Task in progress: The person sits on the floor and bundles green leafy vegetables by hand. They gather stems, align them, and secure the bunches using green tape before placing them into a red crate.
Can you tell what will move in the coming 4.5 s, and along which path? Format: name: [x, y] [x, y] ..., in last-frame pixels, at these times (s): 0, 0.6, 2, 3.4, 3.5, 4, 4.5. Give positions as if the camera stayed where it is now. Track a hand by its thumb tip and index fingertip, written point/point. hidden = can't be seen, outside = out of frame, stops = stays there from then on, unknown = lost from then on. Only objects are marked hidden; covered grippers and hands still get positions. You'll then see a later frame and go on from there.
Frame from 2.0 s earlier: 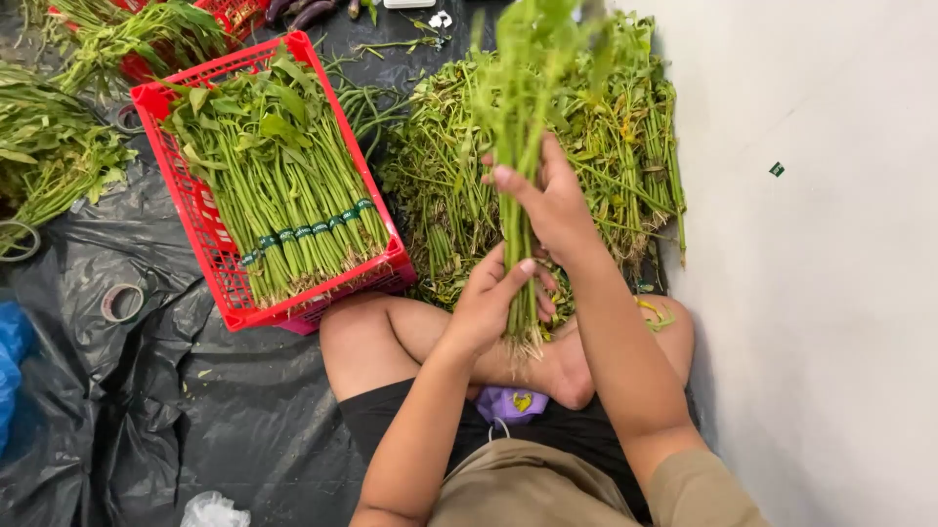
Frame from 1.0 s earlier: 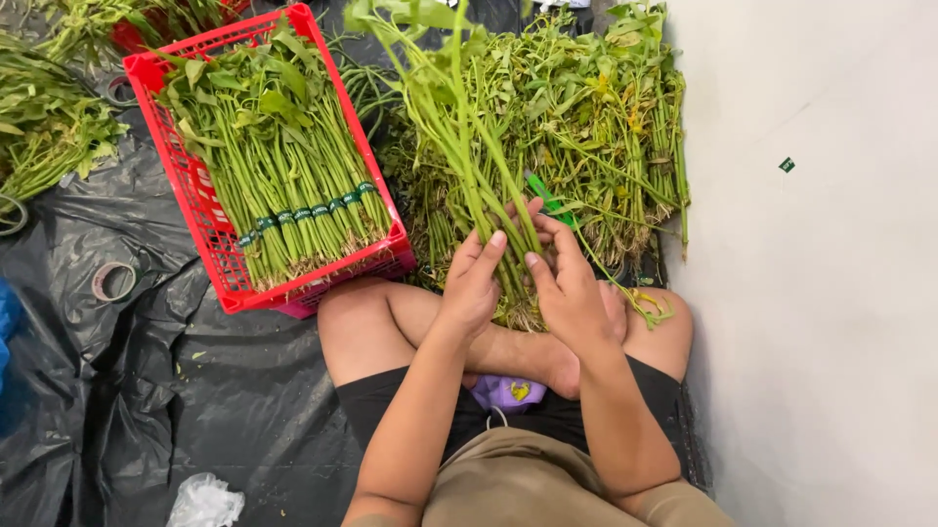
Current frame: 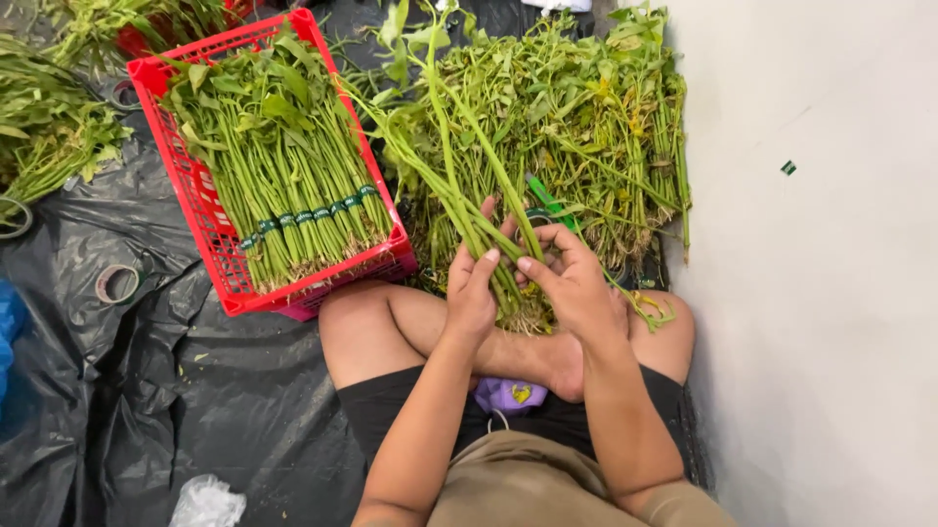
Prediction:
bunch of green leafy stems: [462, 187] [445, 189] [455, 182] [441, 183] [431, 172] [428, 184] [429, 187]
left hand: [495, 250]/[486, 204] [508, 255]/[496, 208] [501, 246]/[498, 212] [473, 205]/[472, 247] [463, 205]/[464, 232] [440, 203]/[444, 225] [445, 206]/[449, 227]
right hand: [523, 260]/[524, 239] [521, 263]/[523, 246] [517, 257]/[513, 258] [484, 275]/[491, 238] [494, 269]/[503, 243] [491, 189]/[514, 182] [499, 195]/[517, 191]

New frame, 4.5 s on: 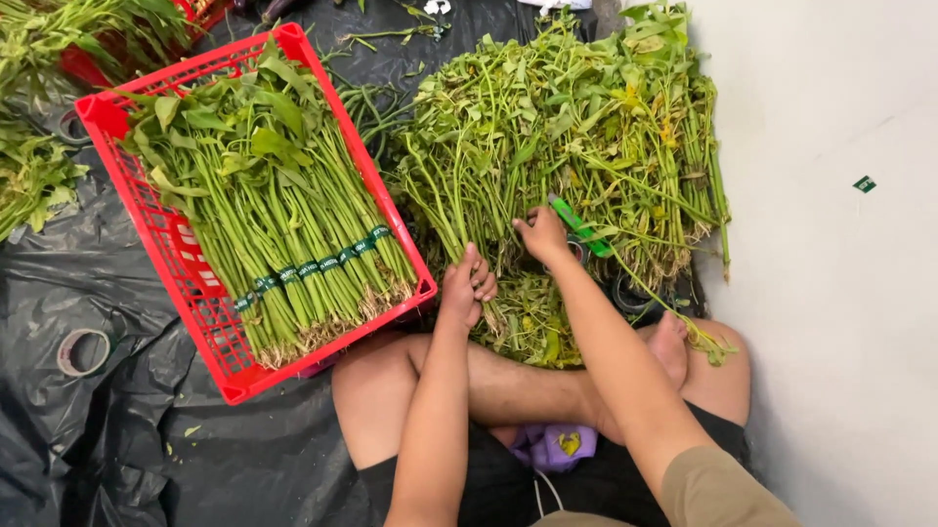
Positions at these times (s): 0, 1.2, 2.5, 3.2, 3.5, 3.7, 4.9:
single green leafy stalk: hidden hidden [549, 74] [544, 132] [591, 104] [497, 168] hidden
left hand: [466, 246]/[472, 268] [457, 244]/[464, 267] [464, 249]/[470, 270] [465, 251]/[476, 257] [469, 246]/[489, 250] [467, 247]/[491, 243] [491, 262]/[485, 270]
right hand: [513, 223]/[530, 216] [489, 234]/[506, 221] [613, 148]/[597, 151] [588, 178]/[566, 154] [609, 201]/[587, 163] [523, 265]/[510, 238] [482, 219]/[490, 195]

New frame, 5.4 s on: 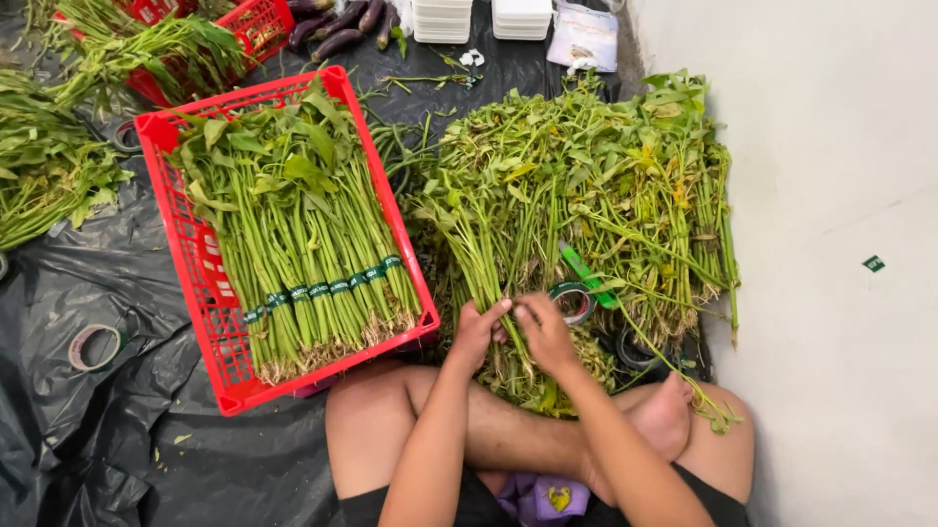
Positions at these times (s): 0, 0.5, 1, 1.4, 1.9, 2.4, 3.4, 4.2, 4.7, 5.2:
bunch of green leafy stems: [478, 268] [463, 274] [456, 272] [484, 248] [525, 264] [492, 271] [519, 264] [496, 273] [488, 272] [486, 264]
left hand: [504, 303]/[499, 309] [496, 298]/[488, 301] [489, 297]/[484, 294] [526, 318]/[517, 307] [540, 329]/[532, 322] [511, 323]/[503, 309] [519, 331]/[510, 320] [517, 326]/[509, 314] [514, 321]/[508, 318] [513, 316]/[507, 315]
right hand: [518, 304]/[510, 301] [504, 332]/[498, 325] [490, 338]/[491, 330] [533, 292]/[530, 289] [585, 271]/[570, 290] [560, 302]/[553, 309] [549, 290]/[547, 295] [556, 303]/[555, 304] [546, 307]/[546, 294] [548, 306]/[546, 297]

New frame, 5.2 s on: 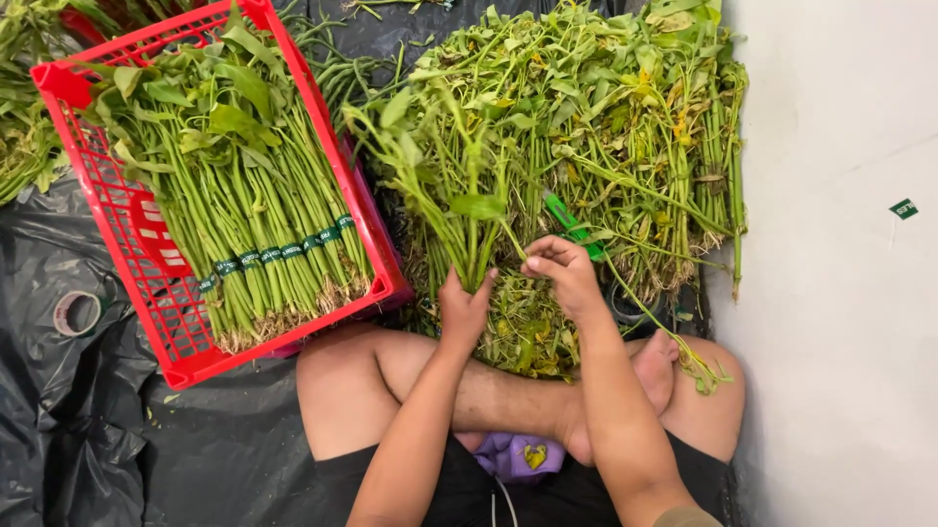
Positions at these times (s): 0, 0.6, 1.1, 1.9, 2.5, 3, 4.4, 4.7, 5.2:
bunch of green leafy stems: [460, 212] [453, 210] [518, 216] [507, 217] [525, 222] [513, 219] [491, 217] [504, 213] [508, 212]
left hand: [489, 270]/[484, 269] [491, 275]/[484, 270] [517, 298]/[509, 288] [516, 298]/[510, 288] [512, 304]/[508, 288] [505, 300]/[497, 283] [503, 291]/[497, 273] [504, 293]/[499, 283] [506, 296]/[498, 284]
right hand: [528, 258]/[528, 248] [512, 265]/[513, 257] [580, 234]/[565, 241] [621, 245]/[596, 256] [625, 238]/[608, 241] [655, 235]/[660, 223] [562, 243]/[583, 215] [574, 239]/[602, 218] [585, 240]/[619, 224]

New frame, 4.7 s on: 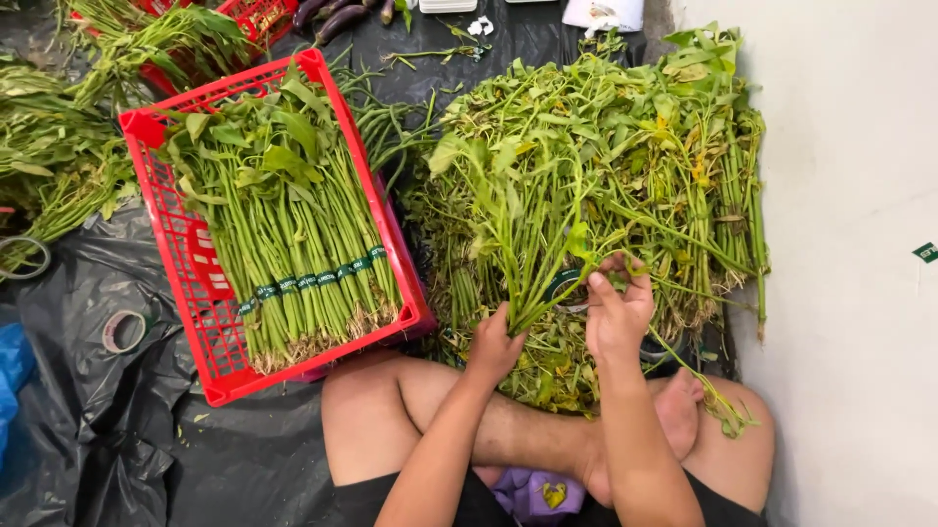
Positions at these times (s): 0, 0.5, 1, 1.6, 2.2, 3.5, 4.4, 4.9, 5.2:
bunch of green leafy stems: [528, 249] [532, 248] [535, 244] [539, 244] [551, 251] [478, 240] [513, 237] [550, 238] [571, 245]
left hand: [526, 325]/[521, 316] [528, 329]/[521, 316] [529, 327]/[521, 311] [533, 330]/[526, 313] [539, 334]/[533, 312] [507, 307]/[505, 307] [524, 313]/[521, 297] [523, 321]/[517, 300] [520, 326]/[519, 310]
right hand: [595, 275]/[623, 255] [606, 276]/[639, 262] [593, 275]/[633, 234] [608, 274]/[641, 242] [634, 276]/[642, 240] [597, 277]/[604, 237] [523, 300]/[538, 280] [578, 274]/[602, 259] [578, 273]/[570, 260]

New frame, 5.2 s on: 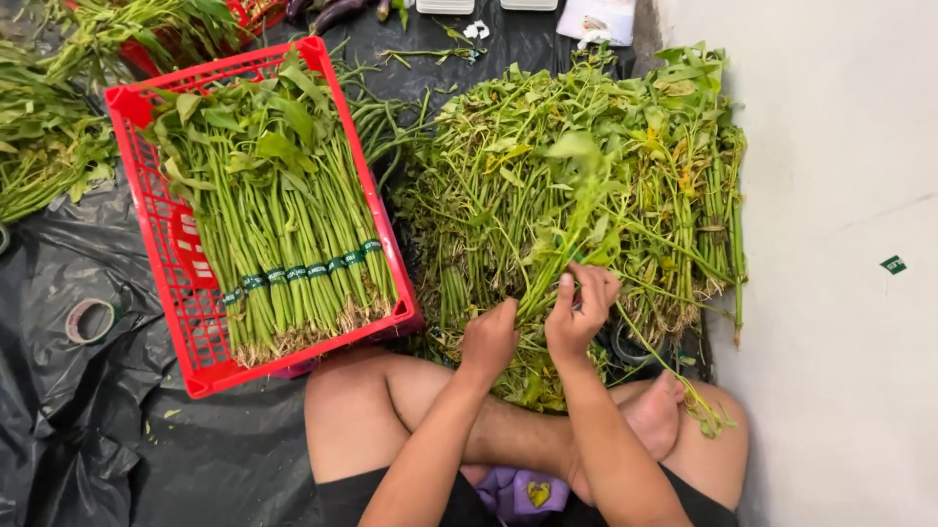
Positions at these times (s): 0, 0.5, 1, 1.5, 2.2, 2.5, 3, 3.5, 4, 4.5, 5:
bunch of green leafy stems: [564, 246] [565, 242] [564, 242] [557, 246] [558, 247] [563, 263] [479, 232] [484, 224] [498, 267] [511, 271] [508, 270]
left hand: [510, 326]/[510, 310] [510, 322]/[508, 302] [510, 324]/[507, 302] [510, 326]/[507, 305] [511, 325]/[509, 309] [507, 331]/[503, 311] [488, 309]/[484, 297] [525, 303]/[515, 287] [538, 310]/[541, 316] [573, 325]/[567, 322] [574, 317]/[564, 310]
right hand: [574, 273]/[565, 260] [562, 272]/[561, 271] [565, 266]/[563, 267] [558, 261]/[573, 258] [564, 264]/[582, 251] [619, 256]/[641, 250] [605, 270]/[606, 258] [532, 341]/[520, 314] [540, 378]/[566, 340] [635, 405]/[606, 359] [650, 386]/[608, 375]

